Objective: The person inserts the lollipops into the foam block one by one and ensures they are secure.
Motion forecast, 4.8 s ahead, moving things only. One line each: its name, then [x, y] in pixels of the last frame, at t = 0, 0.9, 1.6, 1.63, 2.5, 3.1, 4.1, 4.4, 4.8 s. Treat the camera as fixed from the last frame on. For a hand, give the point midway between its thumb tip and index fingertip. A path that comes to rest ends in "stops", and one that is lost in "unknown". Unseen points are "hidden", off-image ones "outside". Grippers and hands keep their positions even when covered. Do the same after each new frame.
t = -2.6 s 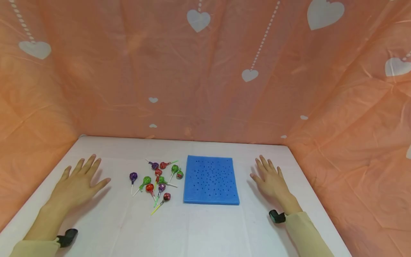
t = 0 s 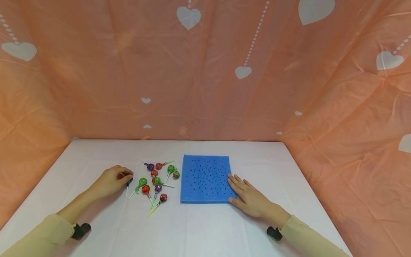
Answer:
purple lollipop: [129, 181] [133, 169] [156, 153] [157, 153] [179, 150] [187, 152] [191, 156] stops
left hand: [130, 177] [131, 165] [153, 150] [154, 149] [177, 149] [186, 152] [190, 156] stops

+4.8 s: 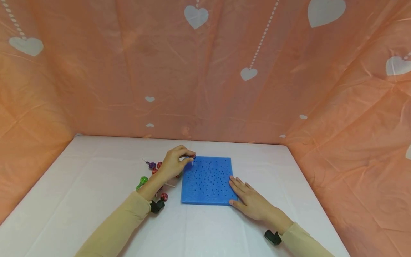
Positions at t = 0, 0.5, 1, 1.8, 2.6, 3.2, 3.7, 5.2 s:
left hand: [191, 157] [191, 156] [192, 156] [192, 155] [192, 157] [193, 157] [194, 157] [168, 192]

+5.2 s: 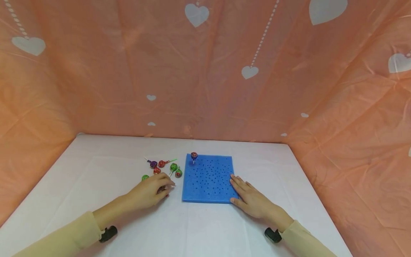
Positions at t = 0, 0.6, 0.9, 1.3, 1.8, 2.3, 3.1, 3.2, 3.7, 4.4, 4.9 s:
red lollipop with yellow stick: hidden [161, 194] [160, 194] [164, 189] [177, 173] [187, 161] [201, 151] [201, 151] [200, 153] [200, 156] [200, 157]
left hand: [169, 190] [166, 195] [166, 194] [168, 189] [176, 172] [184, 158] [199, 149] [200, 149] [200, 151] [200, 154] [199, 156]

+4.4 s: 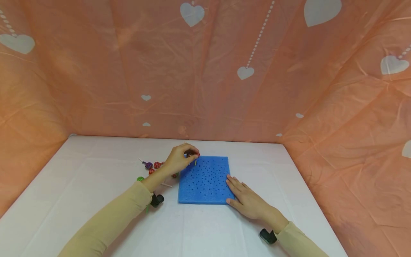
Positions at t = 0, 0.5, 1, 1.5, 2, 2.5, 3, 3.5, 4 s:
green lollipop: [140, 179] [140, 179] [140, 179] [140, 179] [140, 179] [140, 179] [140, 180] [140, 180] [142, 170]
left hand: [196, 155] [195, 157] [195, 154] [183, 146] [164, 162] [143, 176] [141, 181] [141, 180] [143, 170]

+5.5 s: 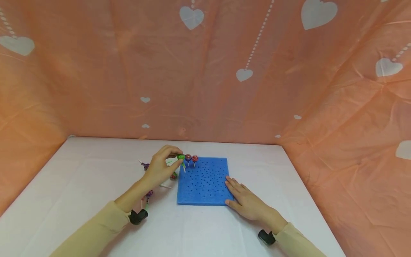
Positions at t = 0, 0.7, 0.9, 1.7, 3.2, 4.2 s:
green lollipop: [182, 159] [197, 151] [199, 150] [203, 155] [203, 160] [203, 159]
left hand: [180, 158] [195, 151] [198, 150] [201, 155] [202, 160] [183, 145]

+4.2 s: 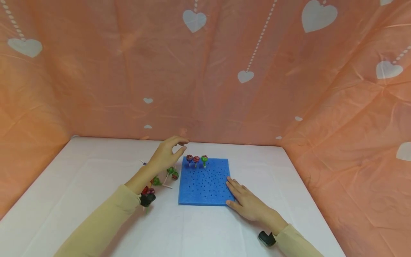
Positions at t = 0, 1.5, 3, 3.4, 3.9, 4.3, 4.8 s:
purple lollipop: hidden [150, 165] [149, 159] [154, 155] [161, 152] [170, 150] [180, 150]
left hand: [185, 146] [148, 167] [148, 160] [153, 156] [159, 151] [167, 150] [176, 149]

